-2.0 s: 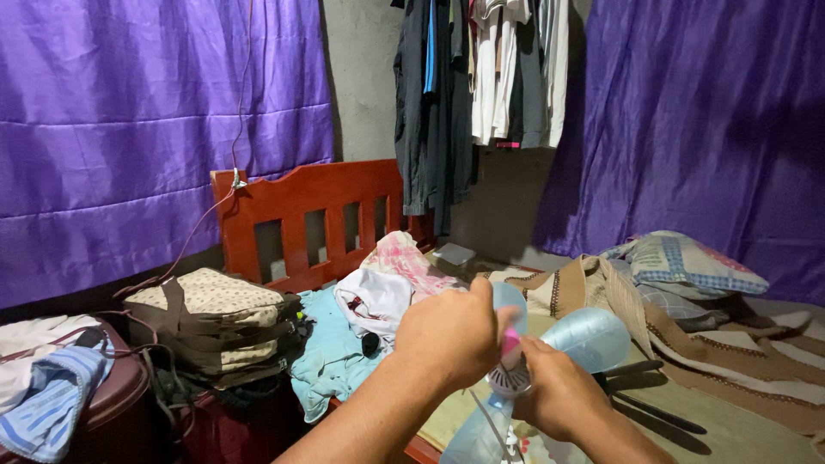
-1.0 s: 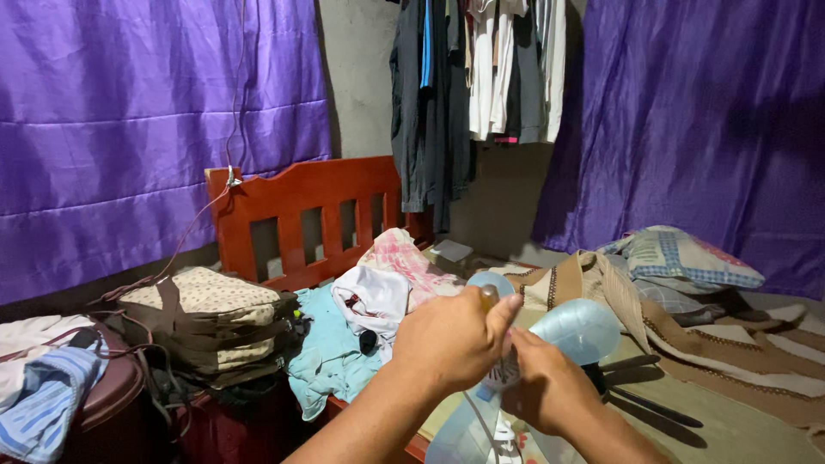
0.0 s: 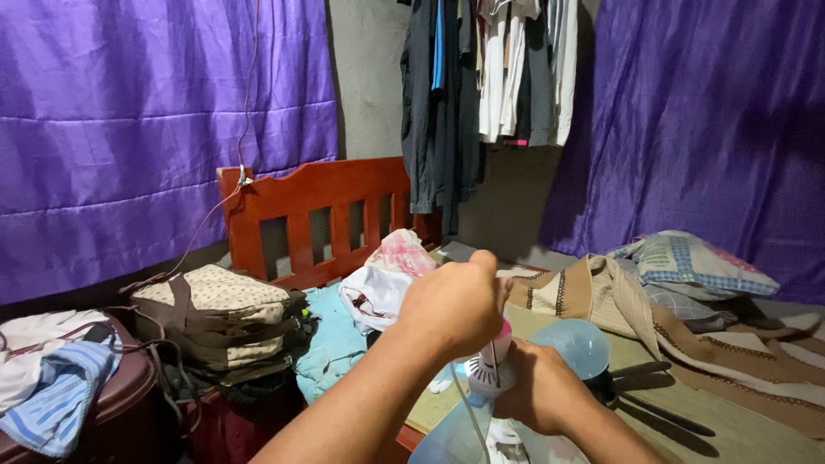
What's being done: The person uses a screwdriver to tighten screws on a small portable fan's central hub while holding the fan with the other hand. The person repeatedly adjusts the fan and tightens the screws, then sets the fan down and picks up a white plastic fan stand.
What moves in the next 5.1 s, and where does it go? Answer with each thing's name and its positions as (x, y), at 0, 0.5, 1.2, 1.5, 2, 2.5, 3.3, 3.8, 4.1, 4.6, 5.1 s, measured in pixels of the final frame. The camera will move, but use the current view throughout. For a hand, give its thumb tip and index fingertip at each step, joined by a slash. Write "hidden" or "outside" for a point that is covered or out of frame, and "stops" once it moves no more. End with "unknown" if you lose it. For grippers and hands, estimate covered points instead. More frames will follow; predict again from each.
small fan with blue blades and pink cap: (490, 374) (493, 373) (501, 379) (481, 383) (437, 407) (436, 414) stops
screwdriver with yellow and black handle: (490, 325) (490, 332) (489, 354) (458, 344) (428, 385) (425, 398) (415, 392) (419, 391) (421, 395) hidden hidden
left hand: (507, 285)/(478, 285) (499, 296)/(480, 293) (491, 339)/(483, 306) (479, 344)/(453, 344) (441, 386)/(430, 383) (438, 401)/(430, 391) (430, 393)/(424, 394) (428, 397)/(420, 393) (429, 401)/(422, 396) (437, 398)/(431, 390) (440, 404)/(438, 400)
right hand: (494, 411)/(487, 359) (497, 406)/(491, 354) (494, 408)/(506, 363) (474, 412)/(480, 372) (435, 416)/(439, 389) (442, 429)/(437, 408) outside/(457, 427) outside/(459, 432) outside/(458, 432) outside/(455, 458) outside/(455, 432)

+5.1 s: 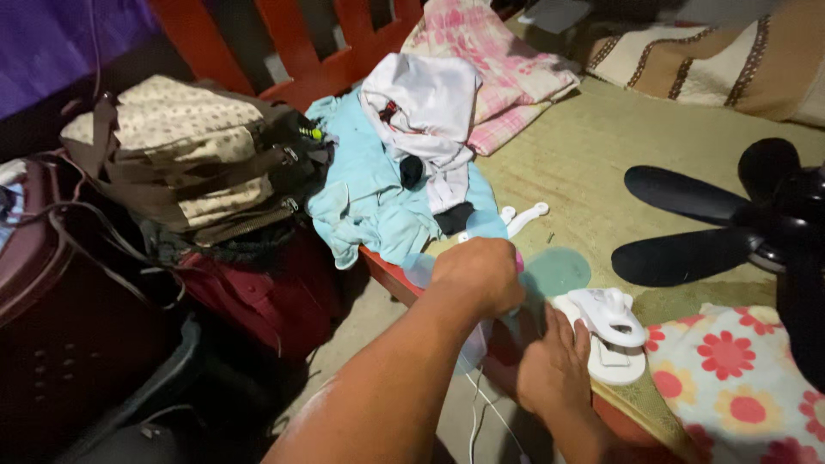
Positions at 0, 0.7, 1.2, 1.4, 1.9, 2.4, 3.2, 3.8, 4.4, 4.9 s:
small fan with blue blades and pink cap: (505, 291) (498, 287) (502, 297) (493, 292) (494, 294) (497, 298) (491, 291) (497, 301) (494, 303) (489, 291)
left hand: (506, 288)/(504, 278) (471, 286)/(463, 297) (506, 297)/(503, 285) (503, 252)/(488, 254) (504, 261)/(486, 267) (519, 271)/(507, 261) (500, 266)/(471, 274) (488, 294)/(485, 283) (508, 284)/(504, 279) (464, 291)/(471, 272)
right hand: (485, 360)/(529, 307) (501, 352)/(526, 301) (482, 361)/(514, 302) (482, 361)/(525, 322) (475, 367)/(523, 312) (483, 361)/(518, 306) (478, 366)/(520, 316) (473, 361)/(518, 316) (480, 364)/(517, 302) (476, 358)/(519, 325)

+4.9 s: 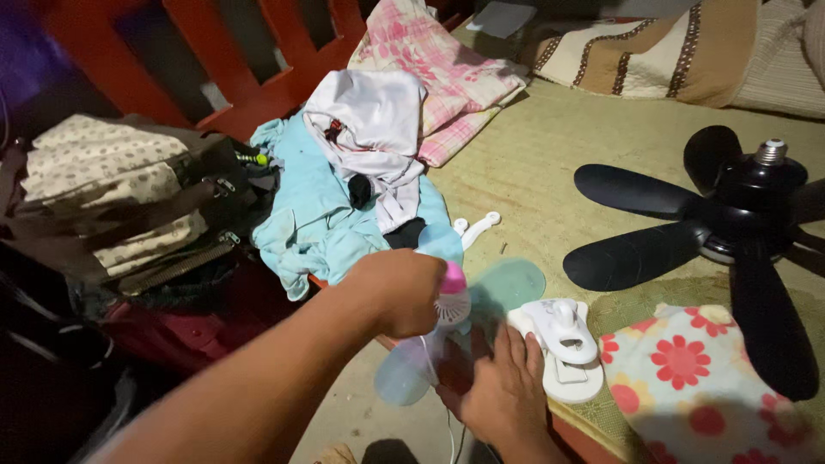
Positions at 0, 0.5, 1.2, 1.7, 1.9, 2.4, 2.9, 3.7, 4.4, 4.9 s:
small fan with blue blades and pink cap: (450, 307) (465, 299) (469, 305) (468, 307) (458, 306) (490, 195) (630, 163) (484, 186) (529, 220) (530, 185)
screwdriver with yellow and black handle: hidden (412, 297) (430, 310) (420, 305) (393, 316) (420, 188) (588, 92) (357, 220) (334, 233) (299, 203)
left hand: (417, 312)/(427, 290) (417, 313)/(417, 320) (434, 326)/(428, 319) (424, 321)/(422, 329) (415, 319)/(409, 340) (426, 238)/(406, 228) (494, 148)/(467, 111) (433, 280)/(392, 279) (404, 317)/(370, 322) (387, 313)/(386, 324)
right hand: (440, 379)/(483, 340) (474, 334)/(496, 286) (466, 328)/(484, 286) (475, 347)/(495, 297) (467, 328)/(491, 283) (501, 242)/(514, 229) (665, 196)/(618, 134) (668, 197)/(659, 228) (658, 264)/(555, 289) (681, 219)/(570, 248)

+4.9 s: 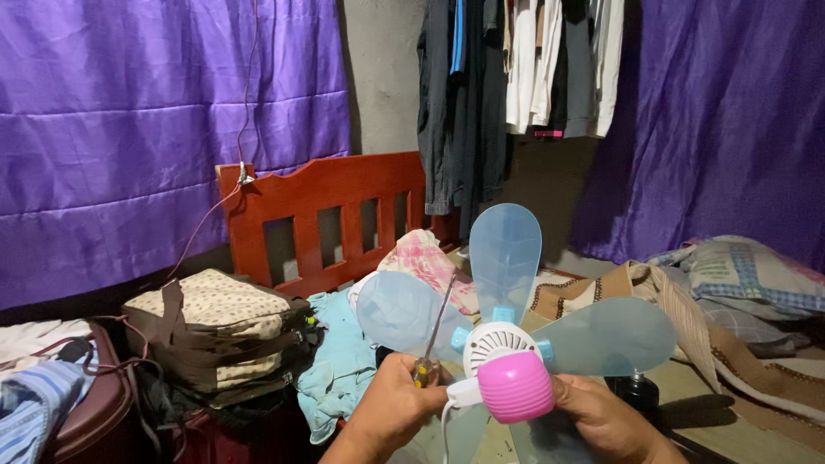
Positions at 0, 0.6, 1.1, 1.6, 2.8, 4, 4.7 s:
small fan with blue blades and pink cap: (501, 357) (479, 354) (461, 362) (479, 376) (443, 349) (452, 355) (455, 353)
screwdriver with yellow and black handle: (427, 352) (405, 353) (386, 378) (403, 392) (376, 366) (383, 375) (391, 374)
left hand: (455, 395)/(452, 402) (448, 375)/(445, 379) (427, 396)/(427, 402) (451, 411)/(428, 428) (416, 381)/(404, 403) (427, 387)/(409, 413) (430, 385)/(420, 410)
right hand: (550, 377)/(517, 387) (543, 363)/(522, 383) (621, 428)/(622, 441) (577, 388)/(576, 406) (582, 364)/(572, 370) (505, 382)/(494, 355) (488, 379)/(483, 365)

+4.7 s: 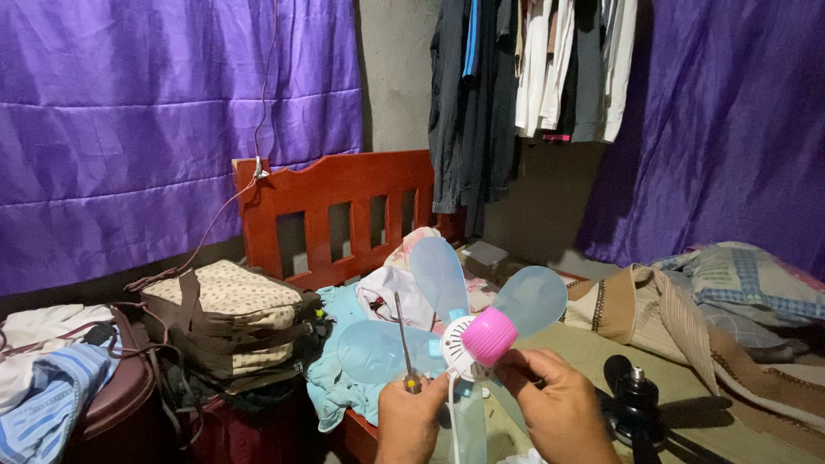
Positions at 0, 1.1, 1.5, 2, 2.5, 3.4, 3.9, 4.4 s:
small fan with blue blades and pink cap: (470, 347) (472, 354) (473, 360) (470, 363) (467, 360) (487, 386) (512, 389) (514, 392)
screwdriver with yellow and black handle: (409, 365) (408, 381) (413, 386) (409, 387) (408, 384) (417, 385) (362, 361) (453, 402)
left hand: (446, 376)/(436, 399) (453, 386)/(443, 407) (459, 393)/(453, 412) (451, 395)/(447, 393) (446, 391)/(441, 415) (459, 405)/(436, 422) (380, 366)/(357, 357) (440, 414)/(446, 387)
right hand: (503, 371)/(498, 359) (497, 391)/(493, 372) (494, 399)/(490, 371) (490, 395)/(488, 373) (494, 399)/(494, 375) (488, 441)/(478, 354) (510, 431)/(506, 357) (509, 431)/(511, 355)

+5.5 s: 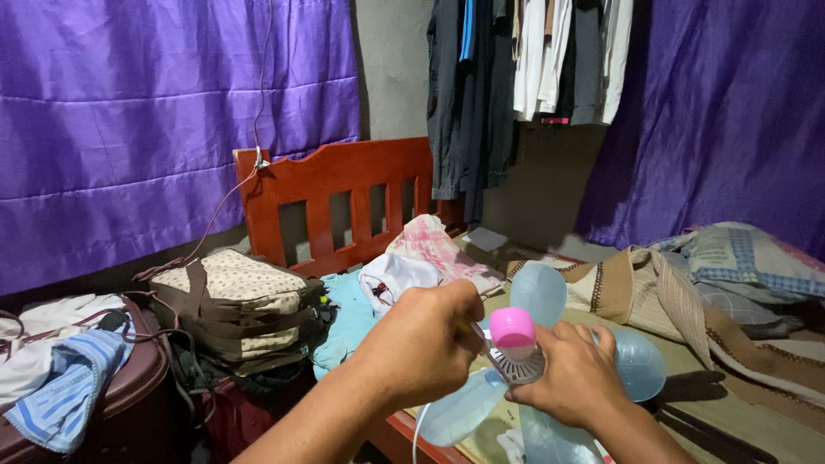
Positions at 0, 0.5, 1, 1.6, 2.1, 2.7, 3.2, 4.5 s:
small fan with blue blades and pink cap: (517, 358) (511, 360) (505, 358) (506, 359) (499, 359) (497, 355) (493, 352) (490, 341)
screwdriver with yellow and black handle: (485, 343) (488, 348) (485, 347) hidden hidden hidden hidden (470, 317)
left hand: (470, 340)/(472, 321) (477, 343)/(478, 330) (473, 342)/(478, 324) (502, 331)/(471, 327) (498, 349)/(470, 321) (504, 329)/(467, 316) (496, 314)/(460, 301) (486, 333)/(471, 314)
right hand: (510, 400)/(522, 326) (504, 400)/(510, 326) (496, 397)/(503, 321) (486, 389)/(509, 327) (480, 388)/(492, 319) (470, 381)/(489, 332) (479, 382)/(492, 320) (467, 367)/(487, 304)

